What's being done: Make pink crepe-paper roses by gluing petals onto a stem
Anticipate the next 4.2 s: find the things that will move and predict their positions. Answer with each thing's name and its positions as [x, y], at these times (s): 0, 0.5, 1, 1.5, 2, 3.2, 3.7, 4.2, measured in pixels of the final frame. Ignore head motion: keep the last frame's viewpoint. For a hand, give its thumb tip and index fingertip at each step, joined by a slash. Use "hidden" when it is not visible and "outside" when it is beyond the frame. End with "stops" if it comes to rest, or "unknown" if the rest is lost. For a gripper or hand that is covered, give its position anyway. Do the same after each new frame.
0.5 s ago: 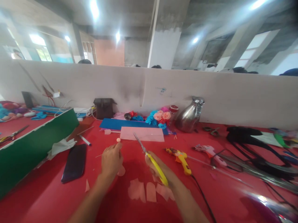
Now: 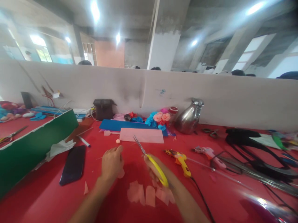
yellow-handled scissors: [151, 161] [147, 159] [144, 158] [152, 152] [159, 154] [157, 153] [151, 157] [146, 162]
thin wooden stem stick: hidden hidden hidden [121, 148] hidden [121, 137] [118, 139] [114, 156]
left hand: [118, 154]/[122, 153] [119, 156]/[121, 155] [118, 155]/[120, 154] [115, 151]/[117, 151] [126, 154]/[131, 154] [118, 146]/[118, 146] stops

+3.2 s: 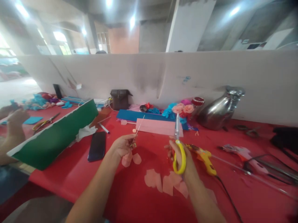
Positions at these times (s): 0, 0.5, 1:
yellow-handled scissors: [178, 147] [171, 150] [166, 155]
thin wooden stem stick: [139, 128] [135, 129] [132, 145]
right hand: [169, 140]/[170, 138] [163, 145]/[161, 142] [159, 151]/[158, 148]

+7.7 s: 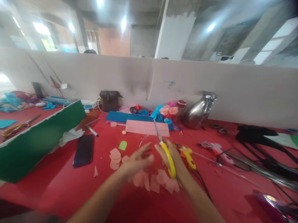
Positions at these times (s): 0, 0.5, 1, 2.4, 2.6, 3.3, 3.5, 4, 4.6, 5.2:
yellow-handled scissors: [147, 138] [121, 135] [107, 125] [108, 131] stops
yellow hot glue gun: [187, 154] [187, 154] [187, 154] [187, 154] [188, 155] [199, 155] stops
left hand: [154, 156]/[152, 144] [129, 139]/[127, 132] [114, 131]/[103, 125] [140, 143]/[138, 144] [139, 143]/[137, 146] [138, 143]/[138, 145] [136, 144]/[138, 145] [137, 142]/[139, 143] [138, 142]/[143, 139] [138, 139]/[139, 133]

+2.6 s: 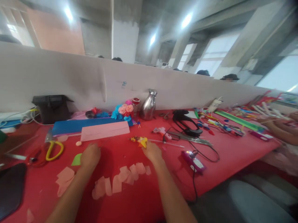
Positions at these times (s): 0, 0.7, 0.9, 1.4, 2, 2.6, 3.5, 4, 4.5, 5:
yellow hot glue gun: [142, 142] [149, 139] stops
thin wooden stem stick: hidden hidden hidden hidden hidden hidden [97, 145] [92, 143] [99, 143] [103, 143]
pink crepe-paper petal: [108, 186] [108, 186] [108, 186] [108, 186] [108, 186] [108, 186] [108, 186] [108, 182] [110, 155] [114, 149]
left hand: [98, 147]/[97, 151] [97, 147]/[98, 150] [95, 149]/[98, 149] [96, 147]/[99, 147] [97, 146]/[103, 141] [96, 143]/[97, 137] [102, 140]/[100, 141] [99, 141]/[97, 140] [106, 144]/[106, 144] [113, 147]/[112, 148]
right hand: [145, 148]/[147, 145] [139, 140]/[141, 136] [117, 140]/[120, 137] [121, 136]/[120, 134] [125, 138]/[122, 138] [123, 139]/[121, 140] [110, 150]/[108, 152] [108, 183]/[103, 178] [113, 153]/[114, 152] [118, 145]/[119, 146]

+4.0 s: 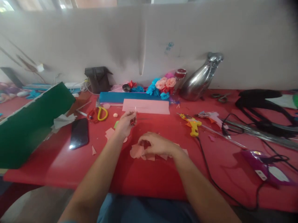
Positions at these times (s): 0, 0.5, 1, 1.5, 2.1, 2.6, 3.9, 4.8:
thin wooden stem stick: [136, 113] [142, 116] [145, 118] [145, 118] hidden hidden hidden hidden
pink crepe-paper petal: [143, 152] [146, 130] [151, 126] [150, 127] [155, 118] [155, 119] [141, 140] hidden
left hand: [137, 115]/[135, 113] [144, 119]/[144, 119] [152, 123]/[149, 124] [150, 123]/[150, 124] [153, 123]/[154, 119] [152, 122]/[152, 120] [146, 135]/[147, 134] [155, 148]/[160, 150]
right hand: [144, 153]/[140, 147] [150, 128]/[151, 128] [156, 122]/[157, 123] [151, 129]/[149, 124] [155, 120]/[154, 119] [156, 120]/[155, 119] [176, 145]/[173, 143] [174, 146]/[174, 149]

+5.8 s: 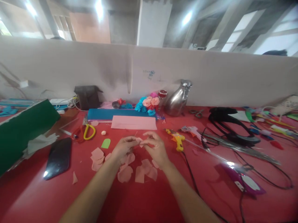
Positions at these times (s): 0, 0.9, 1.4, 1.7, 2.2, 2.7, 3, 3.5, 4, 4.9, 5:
yellow hot glue gun: [178, 139] [178, 139] [178, 139] [178, 139] [178, 139] [176, 134] [170, 129] [152, 138] [148, 140] stops
pink crepe-paper petal: [142, 142] [139, 142] [139, 140] [139, 141] [137, 141] [131, 142] stops
left hand: [141, 140]/[140, 141] [139, 139]/[138, 141] [138, 141]/[138, 140] [136, 142]/[136, 140] [137, 139]/[136, 140] [129, 141]/[130, 140] [130, 142]/[130, 141] stops
right hand: [144, 142]/[141, 144] [145, 139]/[141, 144] [143, 142]/[141, 142] [144, 142]/[142, 141] [152, 137]/[149, 138] [173, 137]/[173, 137] [166, 132]/[166, 130] [150, 145]/[150, 143] [146, 146]/[144, 144] stops

